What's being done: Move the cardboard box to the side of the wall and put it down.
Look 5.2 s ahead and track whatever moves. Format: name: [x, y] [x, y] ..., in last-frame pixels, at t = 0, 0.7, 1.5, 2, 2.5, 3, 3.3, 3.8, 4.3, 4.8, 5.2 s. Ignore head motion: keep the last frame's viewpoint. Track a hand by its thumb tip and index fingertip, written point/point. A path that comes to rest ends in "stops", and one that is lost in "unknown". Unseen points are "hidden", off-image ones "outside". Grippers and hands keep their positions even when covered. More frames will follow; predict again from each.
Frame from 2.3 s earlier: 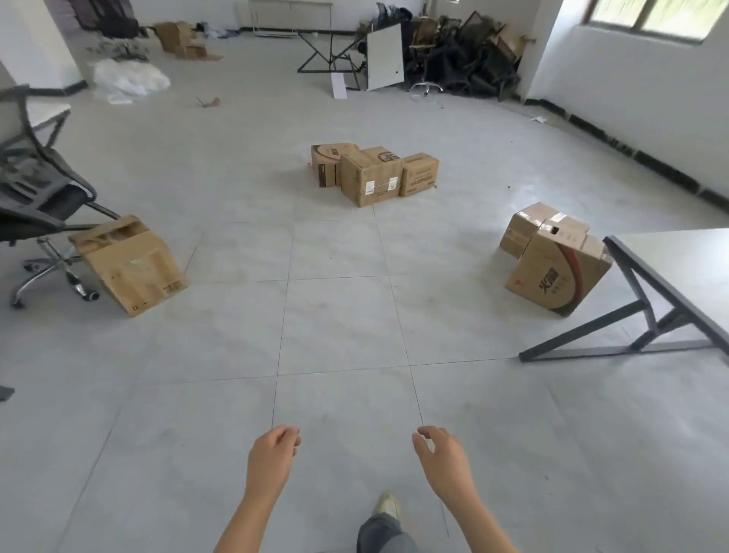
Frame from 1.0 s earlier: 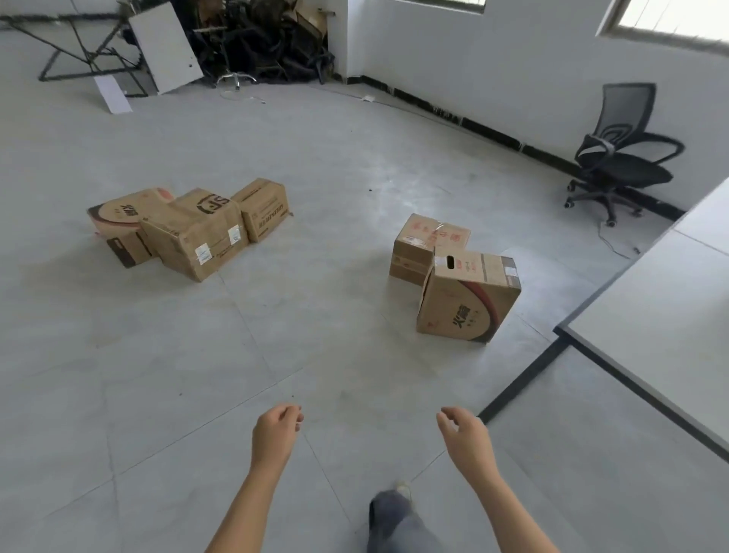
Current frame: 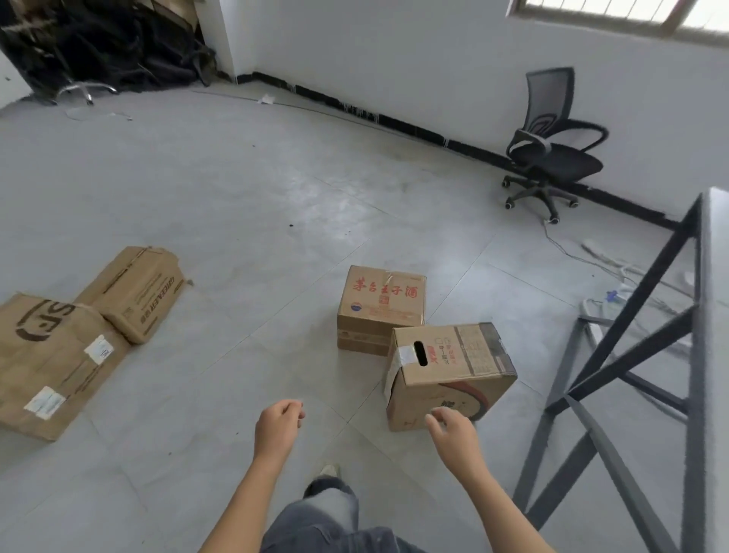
cardboard box with red swoosh and white Lexar tape: [447, 374] [447, 374] [438, 373] [390, 319] [361, 275] [307, 253] [246, 259] outside outside outside outside
left hand: [296, 405]/[306, 414] [352, 340]/[355, 345] [364, 347]/[363, 350] [310, 290]/[289, 302] [274, 249]/[277, 270] [227, 236]/[219, 252] [155, 262]/[148, 273] outside outside outside outside
right hand: [428, 414]/[428, 409] [413, 353]/[418, 352] [411, 354]/[418, 346] [414, 276]/[418, 266] [419, 226]/[412, 224] [386, 195]/[375, 206] [321, 178]/[315, 189] [24, 294]/[51, 309] outside outside outside

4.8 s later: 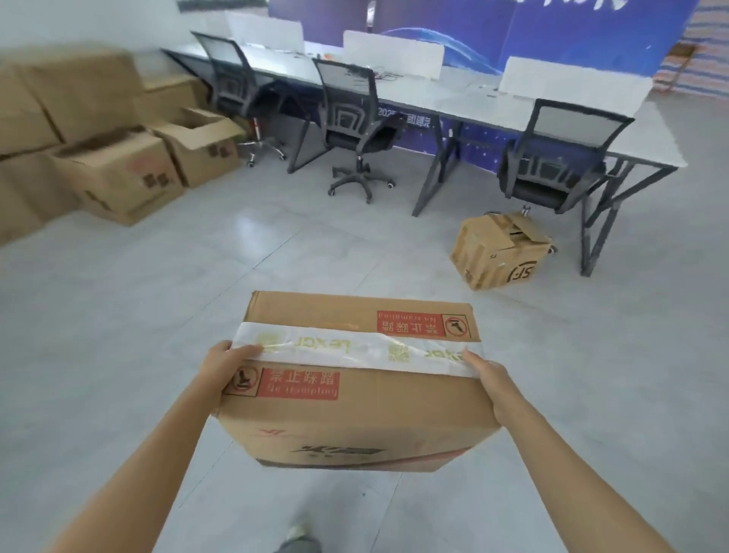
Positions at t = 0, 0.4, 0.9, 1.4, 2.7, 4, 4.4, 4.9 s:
cardboard box with red swoosh and white Lexar tape: [358, 380] [251, 365] [163, 290] [72, 260] outside [21, 75] [53, 72] [62, 79]
left hand: [260, 348]/[252, 353] [132, 364]/[126, 372] [45, 303]/[44, 308] outside outside outside [9, 74]/[3, 78] [25, 85]/[18, 91]
right hand: [460, 350]/[454, 361] [335, 302]/[336, 312] [240, 240]/[246, 246] [135, 211]/[145, 218] [30, 116]/[43, 121] [63, 64]/[72, 66] [89, 60]/[95, 61] [91, 65]/[94, 66]

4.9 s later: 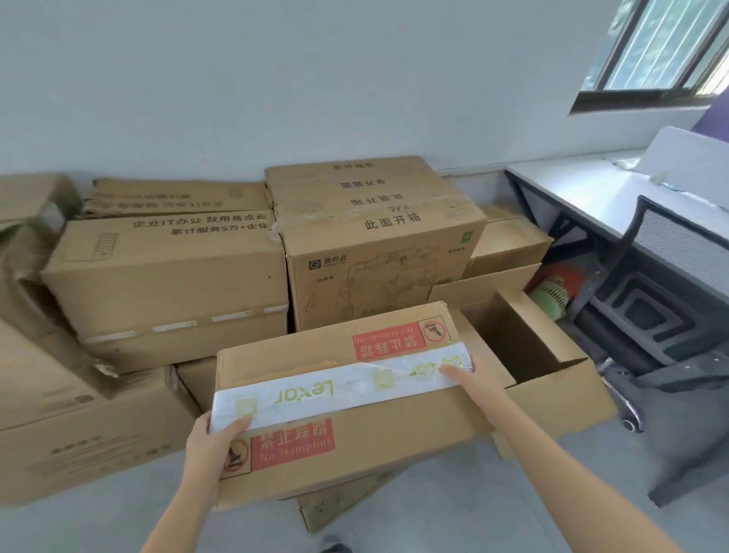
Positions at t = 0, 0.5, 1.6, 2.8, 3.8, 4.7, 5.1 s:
cardboard box with red swoosh and white Lexar tape: [347, 401] [343, 359] [376, 313] hidden hidden hidden hidden
left hand: [248, 417]/[229, 414] [257, 378]/[235, 381] [308, 317]/[281, 332] outside unknown
right hand: [438, 365]/[441, 360] [415, 318]/[422, 318] [419, 287]/[433, 286] outside unknown

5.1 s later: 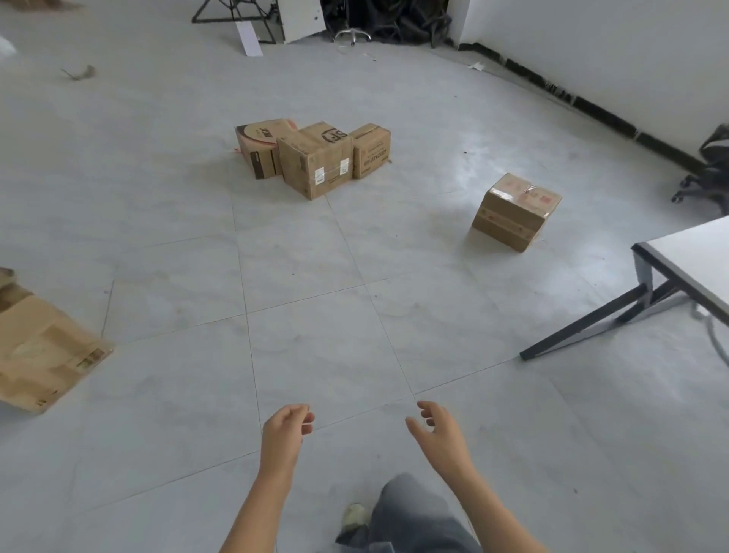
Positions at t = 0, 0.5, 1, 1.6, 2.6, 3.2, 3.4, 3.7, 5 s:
SF Express cardboard box with two white labels: [316, 160] [316, 160] [316, 160] [316, 160] [316, 160] [316, 160] [318, 159] [318, 165] [309, 128]
left hand: [304, 408]/[312, 413] [284, 268]/[290, 270] [309, 193]/[314, 193] [339, 125]/[342, 125] [319, 74]/[323, 72] [297, 115]/[295, 119] [297, 137]/[291, 140] [300, 148]/[289, 153] [286, 95]/[279, 105]
right hand: [408, 415]/[416, 399] [366, 259]/[372, 255] [372, 205]/[377, 206] [388, 136]/[392, 139] [361, 75]/[363, 78] [335, 115]/[336, 116] [335, 126]/[337, 125] [337, 135]/[340, 131] [329, 89]/[326, 85]

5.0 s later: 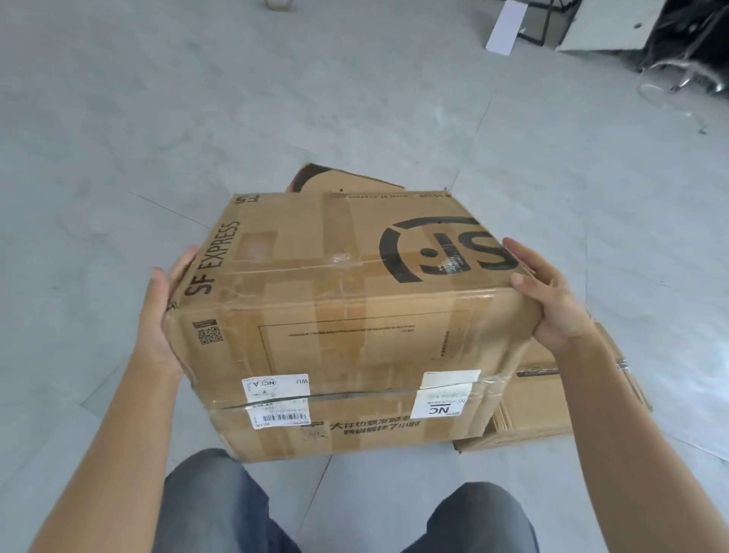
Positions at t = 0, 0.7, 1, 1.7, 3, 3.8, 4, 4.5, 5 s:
SF Express cardboard box with two white labels: [353, 322] [287, 306] [284, 245] hidden hidden hidden hidden hidden hidden

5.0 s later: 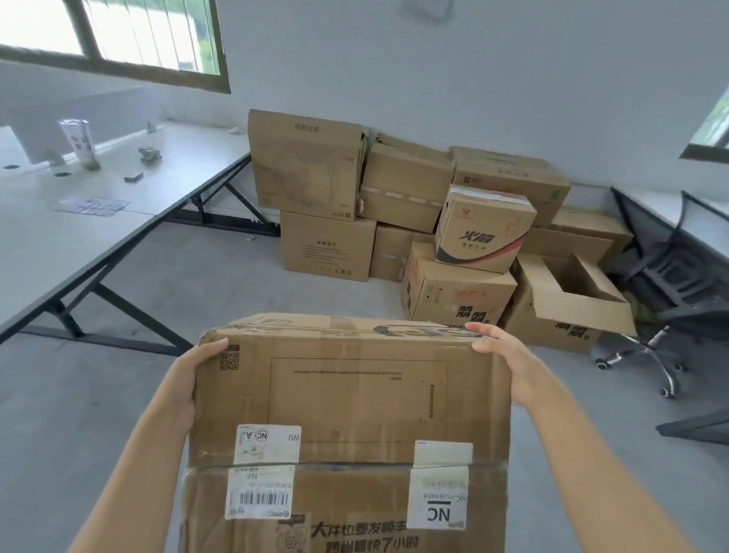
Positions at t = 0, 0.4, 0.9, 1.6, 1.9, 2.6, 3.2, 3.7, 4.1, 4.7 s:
SF Express cardboard box with two white labels: [349, 439] [338, 278] [332, 167] [304, 57] [311, 59] [322, 69] [322, 85] [313, 84] [313, 84] hidden
left hand: [229, 340]/[237, 346] [252, 216]/[259, 213] [264, 132]/[279, 119] [257, 20]/[269, 25] unknown
right hand: [467, 343]/[461, 326] [428, 230]/[426, 216] [390, 134]/[388, 125] [354, 28]/[354, 33] [357, 30]/[355, 33] [357, 45]/[354, 47] [360, 65]/[363, 75] [370, 66]/[374, 72] [395, 100]/[402, 100] [328, 201]/[331, 208]

